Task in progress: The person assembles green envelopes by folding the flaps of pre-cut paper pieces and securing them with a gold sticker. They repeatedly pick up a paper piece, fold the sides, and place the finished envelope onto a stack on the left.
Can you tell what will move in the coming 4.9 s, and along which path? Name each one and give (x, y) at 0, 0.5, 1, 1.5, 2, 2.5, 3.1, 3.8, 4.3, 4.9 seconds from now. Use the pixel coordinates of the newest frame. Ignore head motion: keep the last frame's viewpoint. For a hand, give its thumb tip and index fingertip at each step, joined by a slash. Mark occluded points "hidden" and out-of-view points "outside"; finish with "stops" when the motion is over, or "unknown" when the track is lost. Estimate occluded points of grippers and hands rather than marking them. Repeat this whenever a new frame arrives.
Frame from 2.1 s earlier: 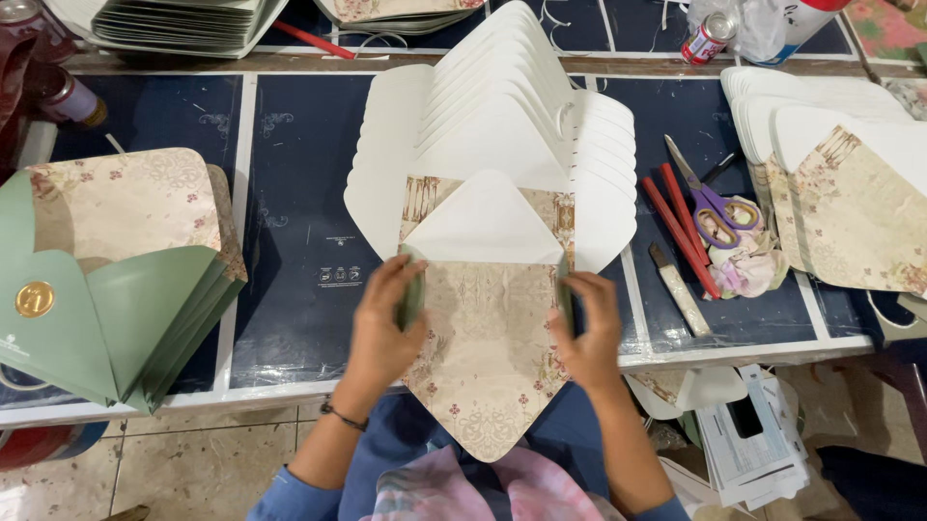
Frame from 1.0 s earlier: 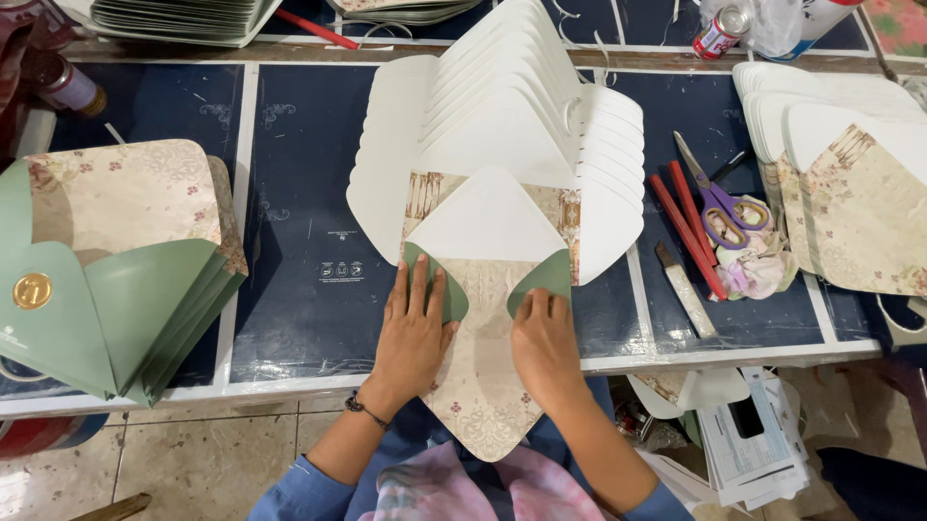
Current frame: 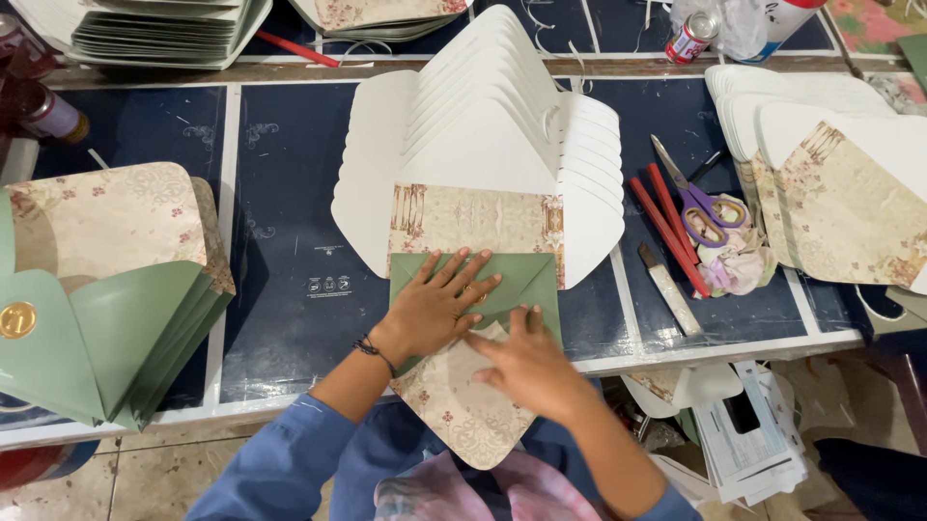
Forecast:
green envelope with floral lining: (475, 318) (476, 320) (478, 323) (158, 216) (64, 279) stops
green envelope with floral lining: (477, 217) (477, 217) (477, 217) (477, 217) (466, 257) (472, 313) (473, 314) (474, 316) (468, 324) (475, 324)
left hand: (480, 317)/(498, 278) (470, 305)/(445, 259) (457, 312)/(457, 257) (127, 300)/(75, 296) (37, 329)/outside (423, 272)/(395, 229) (415, 268)/(393, 245) (400, 276)/(396, 256) (363, 304)/(353, 277) (450, 328)/(424, 280)
right hand: (476, 379)/(468, 343) (471, 304)/(500, 255) (494, 310)/(528, 258) (589, 287)/(606, 284) (587, 277)/(586, 304) (617, 329)/(612, 348) (550, 268)/(559, 251) (555, 268)/(556, 258) (587, 304)/(599, 289) (497, 325)/(524, 291)

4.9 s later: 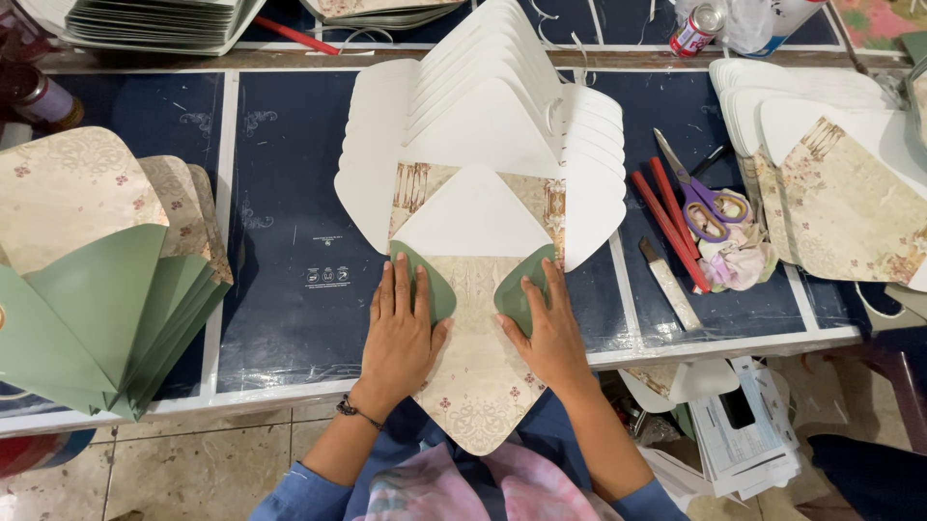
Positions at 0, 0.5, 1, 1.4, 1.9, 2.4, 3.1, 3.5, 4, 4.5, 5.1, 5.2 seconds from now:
green envelope with floral lining: (475, 314) (474, 312) (475, 311) (476, 307) (474, 310) (474, 310) (51, 285) (33, 267) (44, 253) stops
green envelope with floral lining: (481, 152) (481, 152) (481, 152) (481, 152) (481, 152) (481, 152) (481, 152) (461, 230) (461, 307) (468, 303) stops
left hand: (449, 318)/(423, 271) (442, 319)/(422, 271) (458, 235)/(451, 206) (483, 303)/(502, 266) (468, 296)/(439, 246) (456, 308)/(454, 244) (50, 323)/outside outside (430, 256)/(408, 202) (417, 248)/(388, 233) (411, 258)/(387, 235) (409, 259)/(386, 234)
right hand: (497, 317)/(524, 283) (454, 346)/(477, 285) (447, 357)/(445, 300) (467, 361)/(465, 332) (472, 292)/(500, 245) (516, 288)/(538, 251) (590, 280)/(600, 270) (591, 237)/(589, 255) (588, 312)/(589, 339) (548, 250)/(559, 227) (544, 250)/(552, 240) (544, 251)/(552, 241)

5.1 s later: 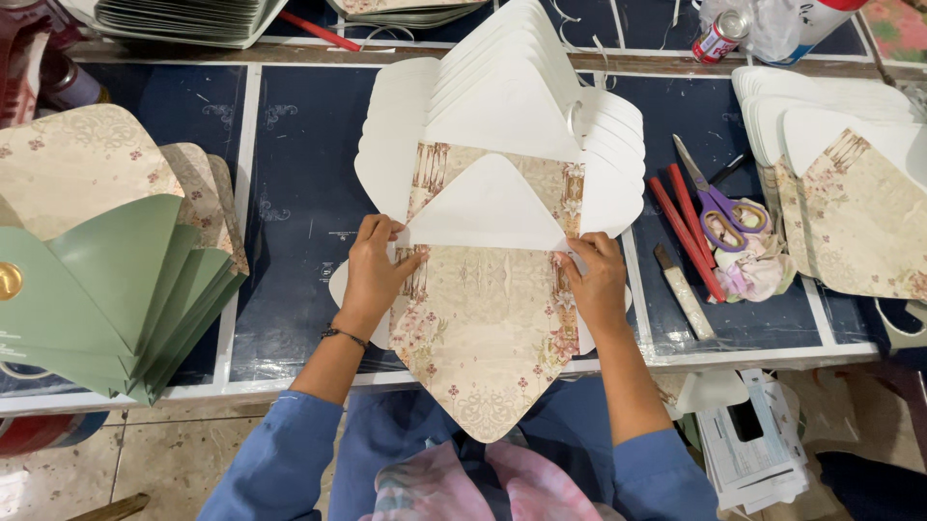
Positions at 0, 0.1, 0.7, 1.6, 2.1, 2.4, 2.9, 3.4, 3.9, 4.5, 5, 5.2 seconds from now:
left hand: (426, 257)/(402, 232) (424, 258)/(402, 232) (402, 269)/(395, 231) (459, 314)/(437, 268) (450, 314)/(437, 269) (449, 314)/(437, 268) (442, 314)/(438, 270) (430, 306)/(417, 259) (429, 306)/(411, 261) (473, 240)/(477, 216) (493, 310)/(510, 269) (489, 303)/(484, 251)
right hand: (558, 254)/(567, 244) (558, 254)/(567, 245) (562, 269)/(573, 246) (504, 314)/(530, 280) (501, 315)/(519, 290) (467, 335)/(493, 285) (450, 353)/(458, 297) (453, 352)/(456, 297) (448, 357)/(453, 295) (452, 354)/(457, 296) (505, 312)/(502, 301) (474, 283)/(490, 241)

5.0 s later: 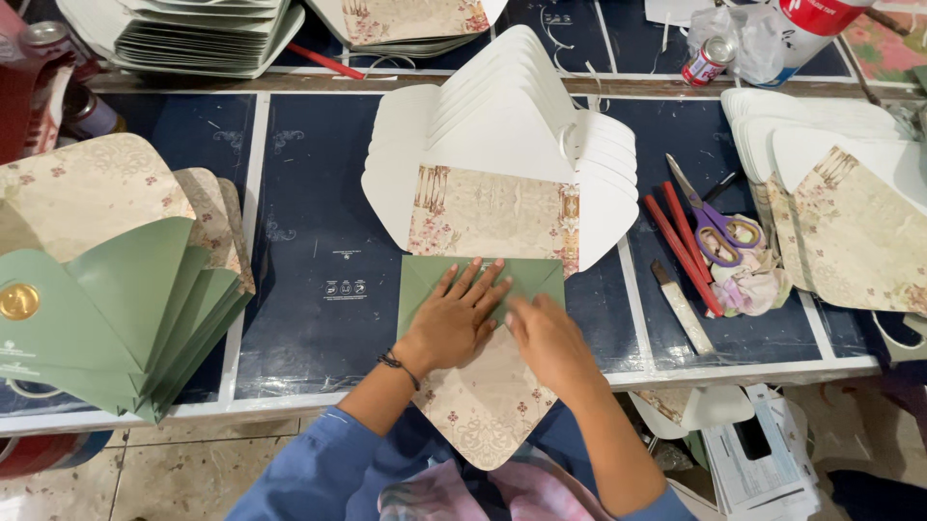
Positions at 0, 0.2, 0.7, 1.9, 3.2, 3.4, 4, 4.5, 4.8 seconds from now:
green envelope with floral lining: (482, 324) (484, 323) (483, 321) (64, 241) stops
green envelope with floral lining: (497, 217) (497, 217) (497, 217) (497, 231) (490, 319) stops
curled white paper strip: (568, 142) (568, 142) (568, 142) (568, 142) (576, 239) (729, 226) (709, 231) stops
left hand: (494, 325)/(510, 284) (490, 318)/(484, 268) (463, 314)/(451, 259) (216, 244)/(169, 228) (455, 289)/(414, 236) (431, 270)/(405, 234) (420, 274)/(404, 254) stops
right hand: (505, 327)/(503, 316) (475, 298)/(490, 257) (506, 306)/(536, 263) (604, 256)/(596, 280) (578, 237)/(570, 226) (728, 238)/(776, 217) (557, 277)/(563, 255) (558, 275)/(564, 257) (558, 277)/(563, 263)

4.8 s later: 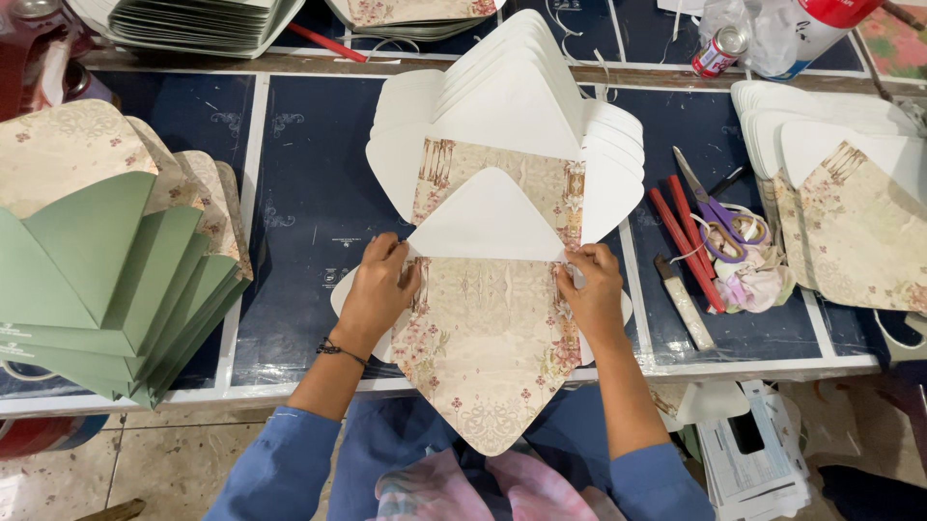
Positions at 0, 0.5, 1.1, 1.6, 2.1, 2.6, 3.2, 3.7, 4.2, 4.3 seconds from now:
green envelope with floral lining: (487, 313) (487, 321) (480, 346) stops
left hand: (414, 268)/(408, 249) (373, 303)/(359, 267) (462, 353)/(432, 302) (454, 355)/(434, 306) (445, 356)/(434, 307) (441, 345)/(425, 300) stops
right hand: (559, 270)/(565, 255) (599, 313)/(631, 277) (509, 352)/(527, 314) (509, 348)/(526, 312) (516, 349)/(524, 314) (523, 348)/(523, 316) (524, 347)/(523, 315) (523, 350)/(523, 315) (484, 368)/(491, 323) (453, 397)/(453, 333)

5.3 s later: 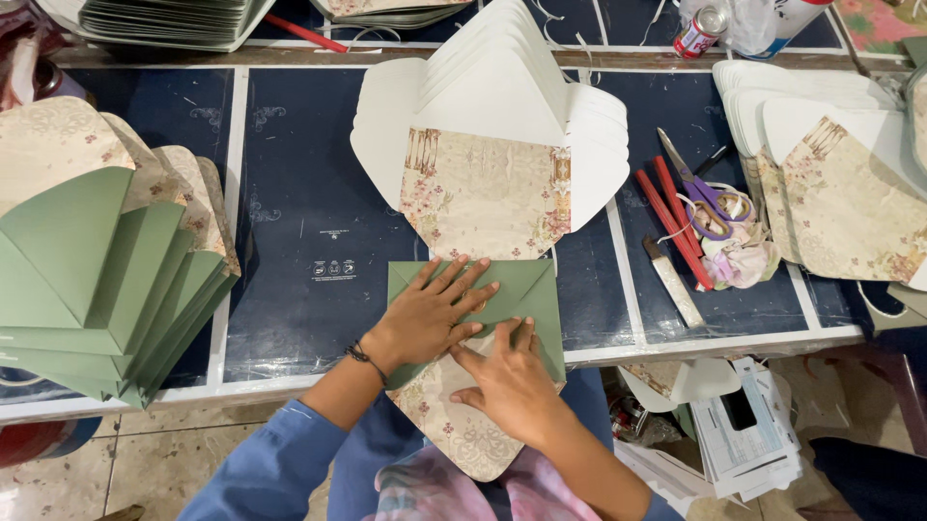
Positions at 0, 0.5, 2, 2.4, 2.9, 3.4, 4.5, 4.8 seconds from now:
green envelope with floral lining: (475, 330) (476, 330) hidden (11, 230) stops
green envelope with floral lining: (488, 181) (488, 181) (486, 183) (474, 311) (475, 336) stops
left hand: (480, 329)/(497, 285) (465, 317)/(445, 266) unknown
right hand: (454, 392)/(455, 346) (466, 318)/(488, 268) (592, 206)/(589, 228) (597, 327)/(592, 349) (564, 291)/(567, 270) (551, 290)/(558, 272) (538, 337)/(553, 299) (499, 345)/(524, 306)

